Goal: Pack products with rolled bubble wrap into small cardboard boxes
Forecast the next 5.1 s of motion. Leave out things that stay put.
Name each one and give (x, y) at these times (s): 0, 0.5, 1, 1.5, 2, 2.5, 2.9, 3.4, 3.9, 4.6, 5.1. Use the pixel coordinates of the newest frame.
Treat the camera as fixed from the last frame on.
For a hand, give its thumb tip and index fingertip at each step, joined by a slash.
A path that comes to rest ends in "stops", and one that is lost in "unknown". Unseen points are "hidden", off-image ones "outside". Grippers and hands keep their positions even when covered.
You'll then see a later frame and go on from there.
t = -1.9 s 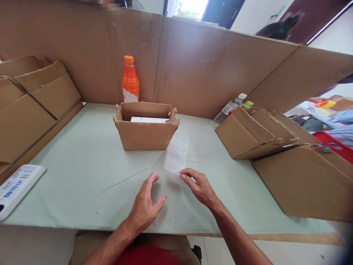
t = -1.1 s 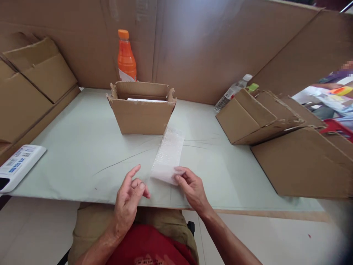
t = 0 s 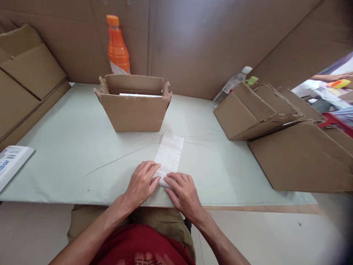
bubble wrap strip: (168, 158) (163, 168) (160, 174) (155, 184) (169, 136) (116, 86) (112, 90) (108, 95) (117, 99) (162, 141) hidden
small cardboard box with white carton: (134, 106) (134, 106) (134, 106) (134, 106) (134, 106) (142, 105) (139, 108) (140, 107) (139, 108) (193, 152) (304, 186)
left hand: (156, 176)/(162, 168) (153, 179)/(160, 170) (151, 180)/(153, 168) (152, 184)/(142, 162) (117, 128)/(105, 116) (122, 127)/(115, 115) (122, 128)/(116, 115) (121, 128)/(115, 116) (127, 128)/(119, 119) (152, 159)/(151, 152) (192, 184)/(201, 167)
right hand: (169, 187)/(164, 181) (170, 192)/(167, 182) (168, 192)/(164, 182) (165, 190)/(167, 169) (180, 134)/(178, 131) (121, 75)/(124, 80) (111, 92)/(115, 97) (124, 78)/(125, 81) (161, 127)/(163, 116) unknown

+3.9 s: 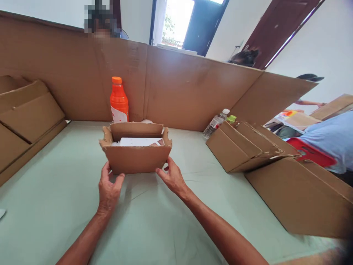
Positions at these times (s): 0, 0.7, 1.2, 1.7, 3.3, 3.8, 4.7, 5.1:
bubble wrap strip: (116, 144) (163, 189) hidden hidden hidden hidden hidden hidden
small cardboard box with white carton: (137, 149) (197, 200) (324, 242) (254, 184) stops
small cardboard box with white and blue snack packets: hidden hidden hidden hidden (98, 167) (137, 185) (107, 157) (111, 155)
bubble wrap strip: hidden (146, 139) (146, 139) (146, 139) (146, 139) (146, 139) (146, 139) (157, 132)
left hand: (124, 172)/(115, 161) (153, 213)/(151, 202) (200, 242)/(206, 216) (186, 259)/(196, 244) (64, 185)/(82, 183) (92, 203)/(84, 181) (99, 176)/(90, 171) (100, 175)/(90, 171)

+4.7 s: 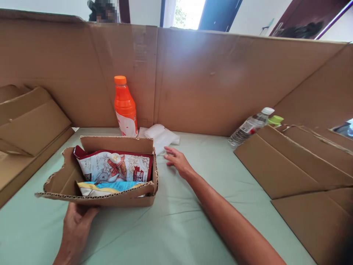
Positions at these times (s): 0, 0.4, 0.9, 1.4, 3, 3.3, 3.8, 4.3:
small cardboard box with white and blue snack packets: (108, 175) (110, 174) (108, 178) (131, 187) (132, 193) stops
bubble wrap strip: (164, 141) (169, 145) (201, 198) (201, 198) outside outside outside (203, 250)
left hand: (97, 201)/(88, 192) (98, 201)/(88, 193) (95, 206)/(89, 195) (105, 217)/(104, 202) outside outside outside outside
right hand: (165, 156)/(162, 150) (180, 134)/(178, 134) (207, 212)/(201, 195) (187, 216)/(179, 198) unknown

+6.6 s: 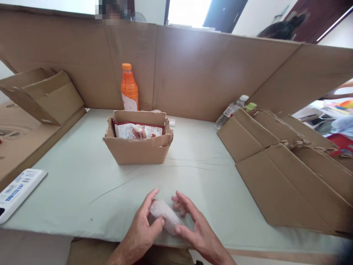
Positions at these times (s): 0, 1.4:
bubble wrap strip: (166, 216) (138, 141)
left hand: (161, 217)/(158, 190) (116, 161)/(108, 151)
right hand: (173, 223)/(170, 201) (166, 157)/(166, 147)

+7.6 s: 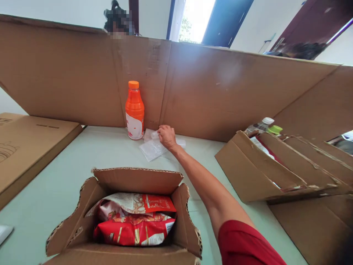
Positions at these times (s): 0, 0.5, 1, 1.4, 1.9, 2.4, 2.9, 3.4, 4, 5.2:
small cardboard box with red snack packets: hidden hidden (123, 207) (135, 170) stops
bubble wrap sheet: (156, 135) (199, 182) (199, 182) (199, 182) (201, 184) (204, 222) (201, 233) outside outside outside
bubble wrap sheet: (152, 150) (152, 150) (152, 150) (152, 150) (152, 150) (152, 150) (152, 150) (186, 176) (194, 178) (215, 206)
right hand: (160, 134)/(156, 133) (216, 244)/(213, 236) (164, 234)/(163, 198) (202, 191)/(193, 176) (207, 178)/(195, 173) (240, 241)/(226, 238) (211, 209)/(207, 207) (206, 191)/(202, 185) (215, 201)/(209, 190) (219, 248)/(211, 223)

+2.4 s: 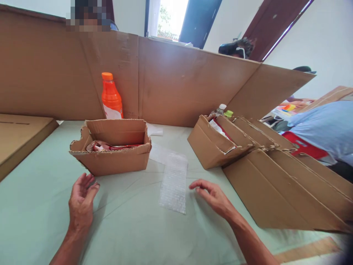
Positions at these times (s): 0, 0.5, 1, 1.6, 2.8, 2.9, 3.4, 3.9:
bubble wrap sheet: (174, 184) (172, 192) (162, 220) (155, 234) (170, 222) (173, 210) (172, 188) (172, 178)
bubble wrap sheet: (159, 154) (159, 154) (165, 157) (171, 157) (174, 164) (174, 164) (174, 164) (174, 159)
left hand: (99, 183)/(86, 174) (93, 190)/(73, 179) (160, 207)/(162, 200) (152, 217)/(152, 209) (170, 210)/(161, 195) (172, 209)/(155, 189) (175, 211)/(170, 203) (167, 173)/(164, 173)
right hand: (196, 190)/(188, 190) (179, 173)/(176, 172) (175, 162)/(173, 158) (185, 171)/(181, 164) (181, 195)/(178, 182) (181, 182)/(178, 174) (177, 169)/(177, 160) (191, 189)/(185, 184)

